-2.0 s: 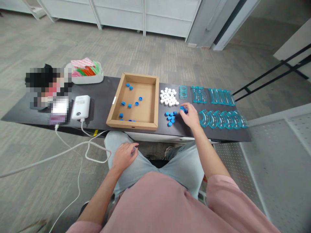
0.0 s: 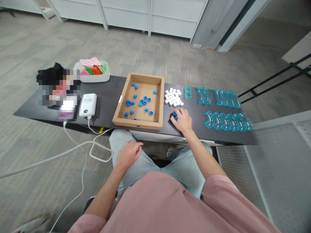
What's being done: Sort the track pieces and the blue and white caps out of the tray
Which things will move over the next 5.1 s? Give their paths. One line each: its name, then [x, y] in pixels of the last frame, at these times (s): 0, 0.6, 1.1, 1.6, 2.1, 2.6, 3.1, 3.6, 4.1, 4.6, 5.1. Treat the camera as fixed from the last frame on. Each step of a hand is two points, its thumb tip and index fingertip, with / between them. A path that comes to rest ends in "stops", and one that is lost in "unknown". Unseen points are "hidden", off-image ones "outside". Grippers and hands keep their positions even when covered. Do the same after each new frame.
handful of blue caps: [175, 116] [179, 115] [143, 104] hidden hidden hidden hidden hidden hidden hidden hidden
blue cap: hidden [189, 109] [189, 109] [189, 109] [171, 101] hidden hidden hidden hidden hidden hidden
handful of white caps: [176, 102] [176, 102] [176, 102] [176, 102] [175, 102] [174, 102] [173, 106] [176, 109] [178, 110] [174, 101] [137, 107]
right hand: [172, 116]/[171, 114] [176, 115]/[174, 114] [146, 105]/[142, 101] [185, 108]/[185, 103] [167, 103]/[166, 101] [169, 106]/[174, 97] [168, 107]/[172, 100] [172, 109]/[174, 108] [174, 110]/[176, 109] [167, 100]/[169, 101] [153, 96]/[151, 94]

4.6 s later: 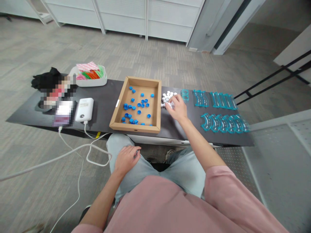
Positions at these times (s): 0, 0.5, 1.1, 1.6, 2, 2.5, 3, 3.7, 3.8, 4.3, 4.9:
handful of white caps: [171, 104] [135, 111] [135, 111] [135, 111] [135, 111] [135, 111] [135, 111] [135, 111] [135, 111] hidden hidden
handful of white caps: [165, 99] [165, 101] [165, 102] [165, 111] [166, 112] [165, 113] [167, 113] [170, 105] [163, 103] [130, 106] [137, 109]
right hand: [165, 104]/[166, 104] [150, 100]/[148, 98] [161, 107]/[162, 98] [162, 114]/[162, 110] [162, 113]/[163, 111] [162, 114]/[162, 112] [163, 113]/[163, 111] [165, 103]/[164, 104] [157, 101]/[157, 103] [128, 108]/[127, 106] [148, 93]/[147, 92]

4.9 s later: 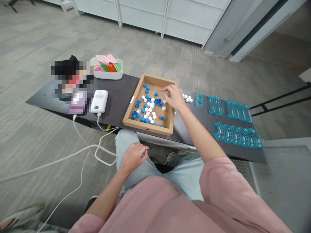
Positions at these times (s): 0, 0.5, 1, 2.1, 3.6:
handful of white caps: [187, 98] [184, 98] [182, 100] [175, 106] [157, 103]
right hand: [163, 93]/[162, 92] [174, 112]/[180, 96] [172, 110]/[177, 94] [171, 109]/[171, 103] [154, 100]/[151, 95]

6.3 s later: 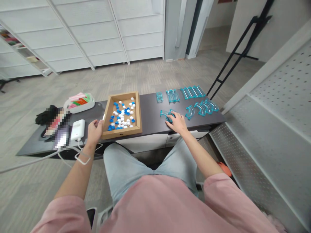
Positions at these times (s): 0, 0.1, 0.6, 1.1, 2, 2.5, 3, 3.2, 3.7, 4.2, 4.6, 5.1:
bunch of curved teal track pieces: [168, 116] [165, 116] [144, 110] [115, 102] [123, 108] [123, 108] [123, 108] [123, 108] [123, 108] [123, 108] hidden hidden
bunch of curved teal track pieces: [196, 110] [196, 110] [196, 110] [196, 110] [196, 110] [188, 110] [165, 114] [149, 109] [117, 121] [120, 125] [117, 123] [117, 123]
right hand: [166, 121]/[166, 117] [164, 122]/[164, 118] [150, 109]/[149, 112] [117, 103]/[120, 105] [161, 100]/[160, 98] [184, 114]/[188, 109] [165, 116]/[165, 112] [148, 114]/[148, 109] [116, 124]/[114, 121] [125, 127]/[118, 125] [127, 114]/[123, 107] [179, 106]/[182, 101]

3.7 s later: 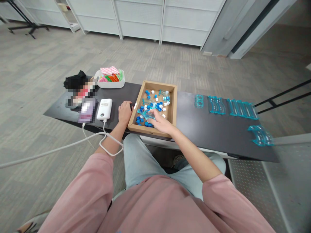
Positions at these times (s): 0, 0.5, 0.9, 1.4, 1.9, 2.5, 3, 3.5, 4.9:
curved teal track piece: [258, 135] [258, 135] [258, 135] [258, 135] [249, 131] [199, 122] [156, 94] [155, 92] hidden
curved teal track piece: [268, 138] [268, 138] [268, 138] [268, 138] [259, 136] [205, 127] [205, 125] [205, 125] hidden
right hand: [147, 119]/[145, 113] [155, 125]/[148, 120] [161, 112]/[159, 101] [222, 122]/[227, 117] [245, 134]/[254, 131] [200, 125]/[200, 117] [155, 93]/[160, 85] [202, 125]/[203, 122] [192, 104]/[196, 101]

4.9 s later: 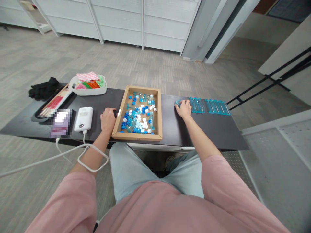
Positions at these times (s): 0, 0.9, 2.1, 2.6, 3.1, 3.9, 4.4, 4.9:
bunch of short teal track pieces: [178, 103] [138, 96] hidden hidden hidden hidden hidden hidden
bunch of wavy teal track pieces: [197, 106] [197, 106] [195, 105] [184, 113] [173, 105] hidden hidden hidden
wavy teal track piece: hidden hidden hidden [189, 113] [182, 108] [183, 110] [139, 113] hidden
right hand: [176, 106]/[180, 103] [138, 94]/[138, 95] [188, 111]/[193, 107] [184, 121]/[182, 122] [176, 114]/[175, 116] [181, 114]/[180, 111] [136, 113]/[136, 110] [199, 111]/[203, 105]

